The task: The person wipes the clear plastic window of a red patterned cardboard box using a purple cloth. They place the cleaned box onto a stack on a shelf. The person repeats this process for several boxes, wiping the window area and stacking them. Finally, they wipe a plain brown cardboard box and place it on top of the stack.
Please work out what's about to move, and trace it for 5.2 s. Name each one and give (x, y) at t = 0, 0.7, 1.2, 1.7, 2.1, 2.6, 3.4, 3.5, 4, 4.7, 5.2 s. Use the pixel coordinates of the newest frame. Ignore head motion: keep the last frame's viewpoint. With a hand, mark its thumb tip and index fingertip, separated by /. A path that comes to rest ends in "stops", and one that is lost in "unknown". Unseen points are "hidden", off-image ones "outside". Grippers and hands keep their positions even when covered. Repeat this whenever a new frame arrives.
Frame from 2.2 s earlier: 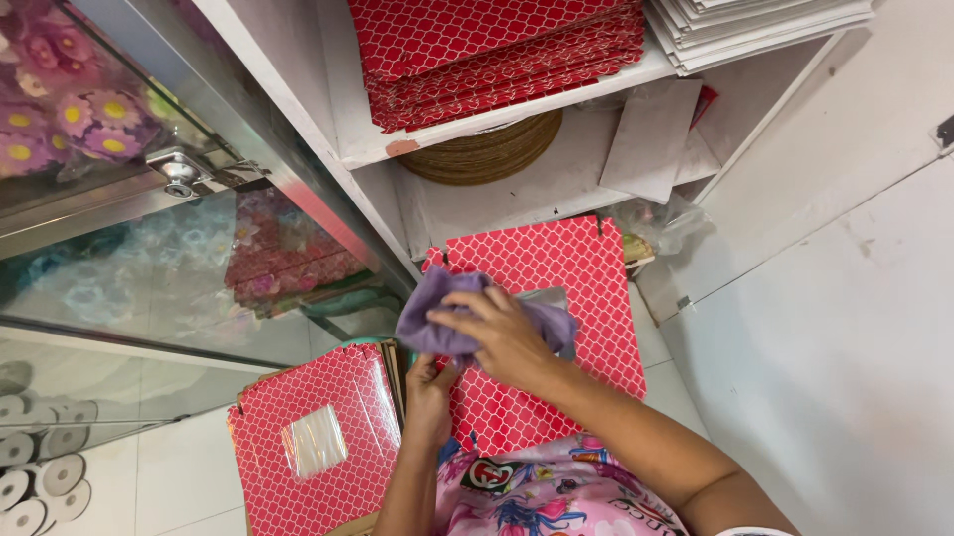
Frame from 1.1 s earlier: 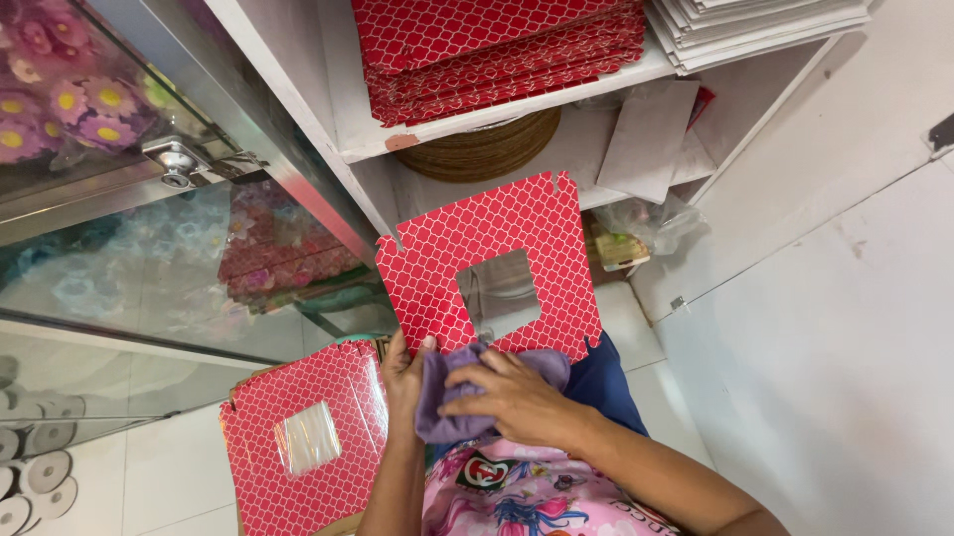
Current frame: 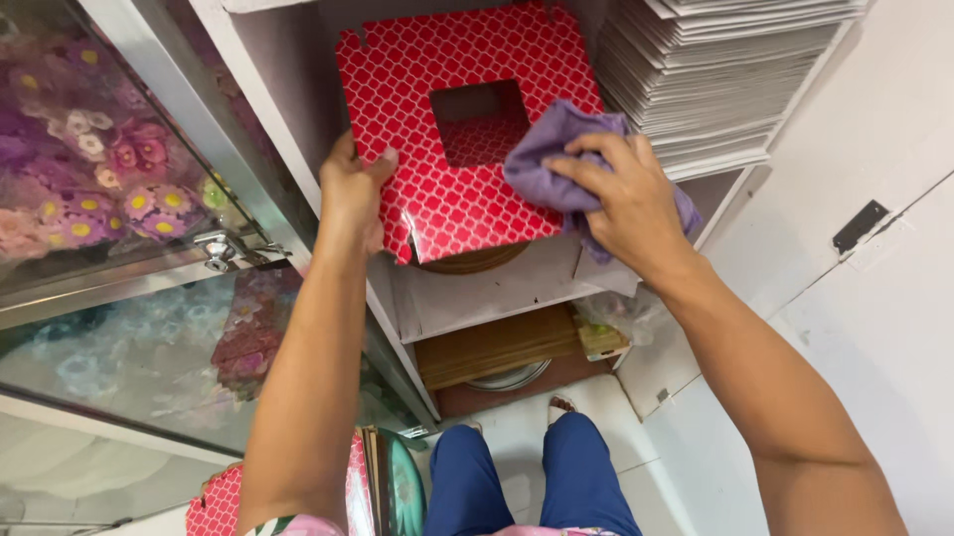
purple cloth: (563, 161) (539, 99) (537, 112) (540, 115) (553, 94) (513, 285) (500, 377) (492, 383) (440, 397) (380, 408) (447, 366)
red patterned flat box with window: (479, 122) (455, 90) (462, 98) (462, 98) (447, 105) hidden hidden hidden hidden hidden hidden
red patterned flat box with window: (224, 503) (224, 503) (224, 503) (224, 503) (224, 503) (277, 531) (288, 534) (284, 532) (344, 469) (457, 426) (430, 424)
left hand: (398, 147)/(369, 121) (391, 97)/(353, 79) (397, 120)/(378, 114) (395, 110)/(375, 102) (386, 331)/(379, 305) (237, 532)/(190, 520) outside outside (276, 531)/(249, 505) (394, 465)/(379, 431) (372, 474)/(353, 443)
right hand: (582, 182)/(555, 170) (567, 124)/(532, 99) (558, 139)/(531, 115) (558, 142)/(533, 119) (586, 128)/(546, 94) (533, 305)/(509, 281) (500, 382)/(494, 359) (491, 389)/(483, 364) (452, 407)/(433, 381) (404, 435)/(363, 396) (466, 393)/(438, 355)

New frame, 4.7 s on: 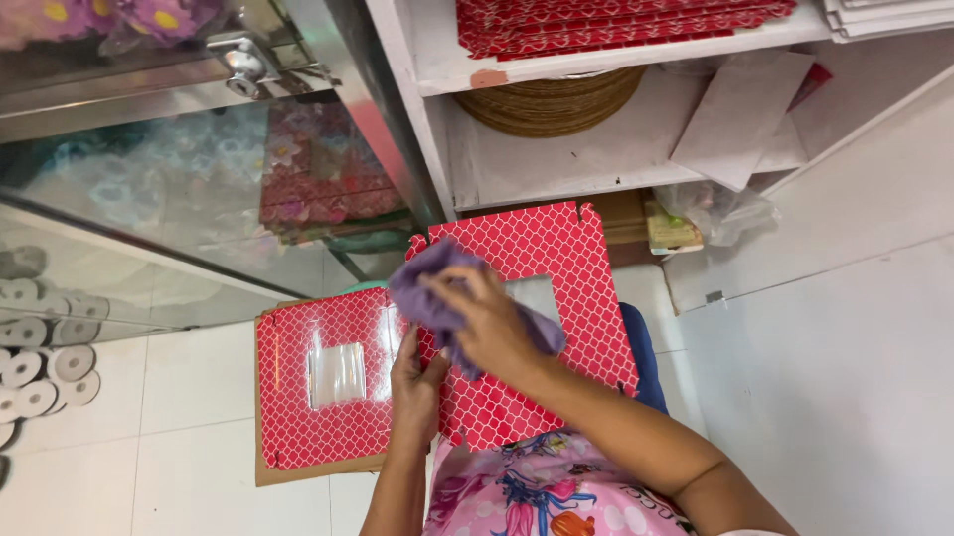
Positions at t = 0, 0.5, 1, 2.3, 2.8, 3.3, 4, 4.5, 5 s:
purple cloth: (440, 292) (515, 252) (482, 293) (485, 340) (574, 287) (527, 251) (536, 285) (516, 316) (555, 334)
red patterned flat box with window: (522, 320) (489, 313) (494, 306) (503, 299) (506, 304) (563, 330) (526, 315) (532, 312) (523, 310)
left hand: (449, 349)/(434, 311) (425, 353)/(406, 319) (427, 342)/(409, 309) (424, 342)/(405, 309) (424, 341)/(408, 307) (477, 350)/(463, 312) (445, 344)/(428, 308) (448, 342)/(428, 305) (438, 340)/(416, 303)
right hand: (463, 322)/(422, 278) (532, 283)/(507, 238) (509, 326)/(471, 292) (524, 368)/(474, 347) (599, 321)/(560, 288) (548, 296)/(517, 239) (561, 321)/(527, 285) (548, 355)/(503, 321) (592, 360)/(541, 338)

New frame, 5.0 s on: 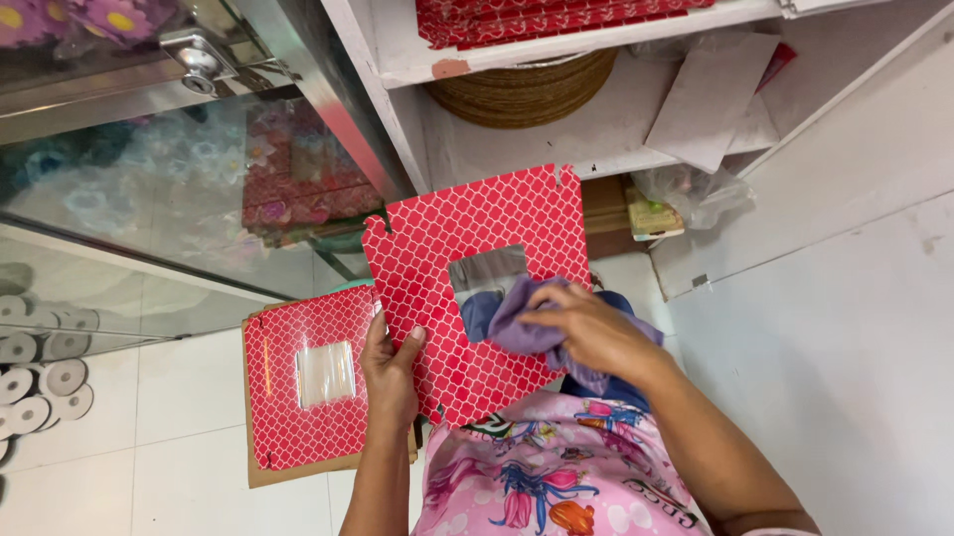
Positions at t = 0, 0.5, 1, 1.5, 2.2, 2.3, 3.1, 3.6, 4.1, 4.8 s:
purple cloth: (534, 319) (540, 220) (455, 297) (566, 217) (474, 332) (490, 337) (508, 257) (504, 344) (644, 232) outside
red patterned flat box with window: (490, 292) (535, 313) (548, 317) (514, 302) (492, 279) (489, 279) (541, 300) (507, 274) (572, 220) outside
left hand: (419, 330)/(396, 294) (454, 335)/(444, 307) (467, 345)/(464, 325) (436, 330)/(424, 300) (417, 326)/(394, 296) (416, 326)/(392, 297) (467, 324)/(453, 289) (438, 310)/(424, 286) (451, 246)/(427, 190) outside
right hand: (570, 342)/(520, 323) (571, 259)/(533, 209) (491, 328)/(436, 297) (588, 252)/(564, 203) (516, 360)/(462, 343) (531, 362)/(479, 349) (531, 300)/(497, 256) (560, 367)/(489, 350) (683, 267)/(635, 224) outside

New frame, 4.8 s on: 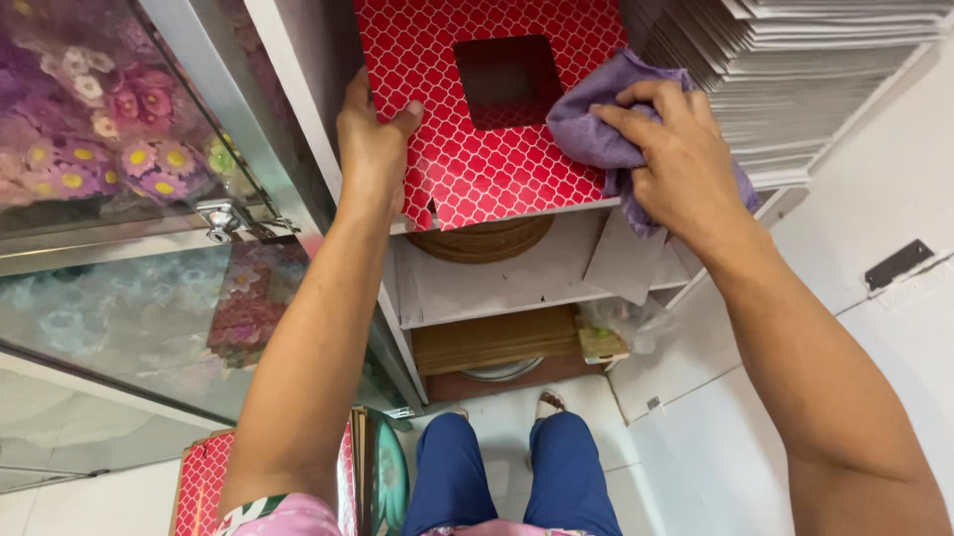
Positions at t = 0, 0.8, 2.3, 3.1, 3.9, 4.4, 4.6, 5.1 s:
purple cloth: (611, 122) (575, 96) hidden (449, 381) (409, 426) (461, 385) (416, 416) (491, 350)
red patterned flat box with window: (507, 82) (493, 84) (480, 161) stops
red patterned flat box with window: (206, 484) (206, 484) (242, 518) (246, 513) (327, 461) (435, 422) (465, 409) (484, 406)
left hand: (414, 102)/(382, 64) (431, 100)/(407, 85) outside outside outside/(230, 504) (376, 492)/(343, 449) (400, 477)/(379, 431) (415, 475)/(379, 439)
right hand: (659, 156)/(597, 110) (602, 121)/(567, 85) unknown

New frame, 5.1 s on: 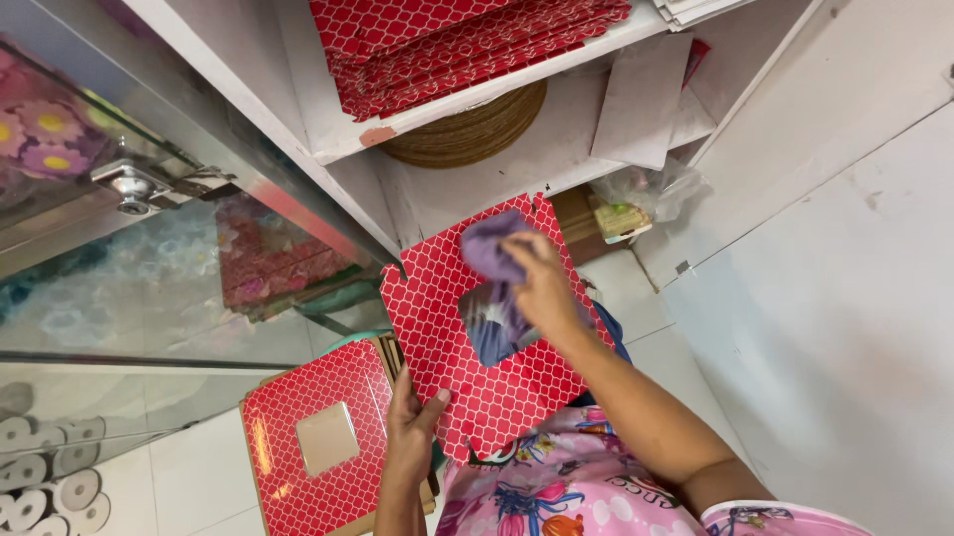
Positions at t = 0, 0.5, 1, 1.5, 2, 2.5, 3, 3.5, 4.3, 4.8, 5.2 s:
purple cloth: (496, 253) (476, 275) (487, 284) (482, 310) (528, 297) (489, 281) (503, 252) (520, 240) (502, 298) (492, 343) (530, 272)
red patterned flat box with window: (495, 319) (530, 322) (483, 300) (479, 295) (473, 296) (524, 312) (525, 320) (526, 322) (490, 295) (541, 269) (522, 128)
left hand: (445, 391)/(404, 363) (466, 387)/(433, 348) (435, 378)/(397, 348) (431, 376)/(399, 347) (423, 376)/(412, 372) (465, 382)/(434, 345) (462, 384)/(447, 344) (460, 383)/(447, 342) (438, 370)/(422, 339) (457, 342)/(449, 300) (420, 238)/(365, 175)
right hand: (516, 284)/(498, 246) (502, 299)/(474, 261) (518, 312)/(480, 277) (514, 338)/(464, 312) (580, 322)/(514, 299) (519, 315)/(476, 275) (530, 285)/(499, 244) (546, 272)/(521, 231) (540, 326)/(493, 299) (525, 357)/(475, 341) (570, 283)/(506, 283)

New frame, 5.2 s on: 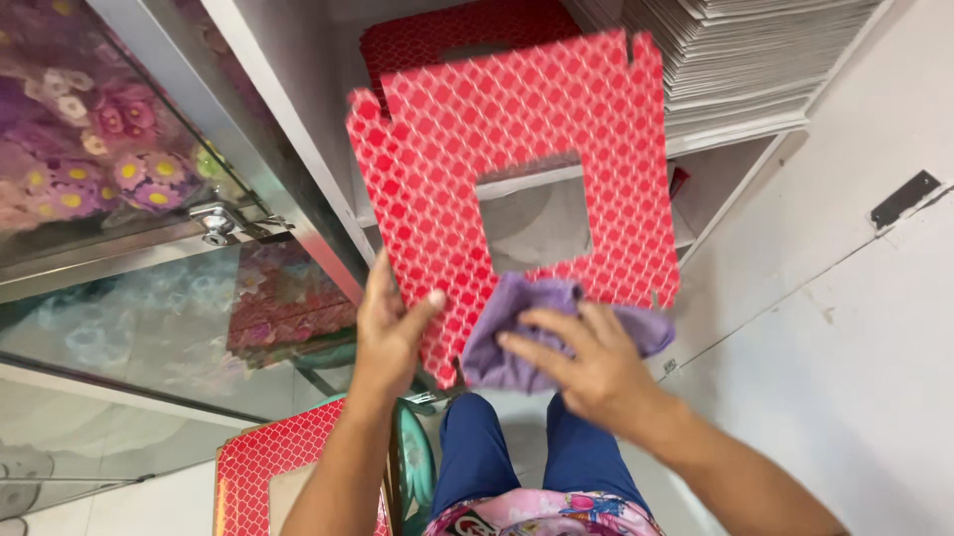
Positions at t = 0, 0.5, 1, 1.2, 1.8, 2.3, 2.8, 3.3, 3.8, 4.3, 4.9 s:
purple cloth: (529, 331) (564, 136) (578, 39) (570, 38) (573, 55) (571, 62) (578, 76) (523, 267) (466, 338) (473, 356) (476, 367)
red patterned flat box with window: (534, 216) (482, 55) (486, 43) (478, 54) (481, 52) (479, 52) (489, 130) stops
left hand: (441, 292)/(403, 237) (408, 127)/(362, 84) (417, 75)/(386, 27) (416, 80)/(387, 40) (413, 86)/(389, 76) (414, 86)/(394, 98) (411, 146)/(380, 98) (267, 409)/(233, 393) (258, 521)/(191, 525) outside outside/(203, 530)
right hand: (562, 345)/(508, 336) (595, 170)/(544, 144) (607, 63)/(566, 26) (598, 69)/(561, 30) (589, 91)/(567, 59) (590, 92)/(568, 66) (606, 110)/(566, 70) (552, 288)/(518, 263) (479, 345)/(457, 332) (484, 364)/(464, 350) (488, 377)/(469, 359)

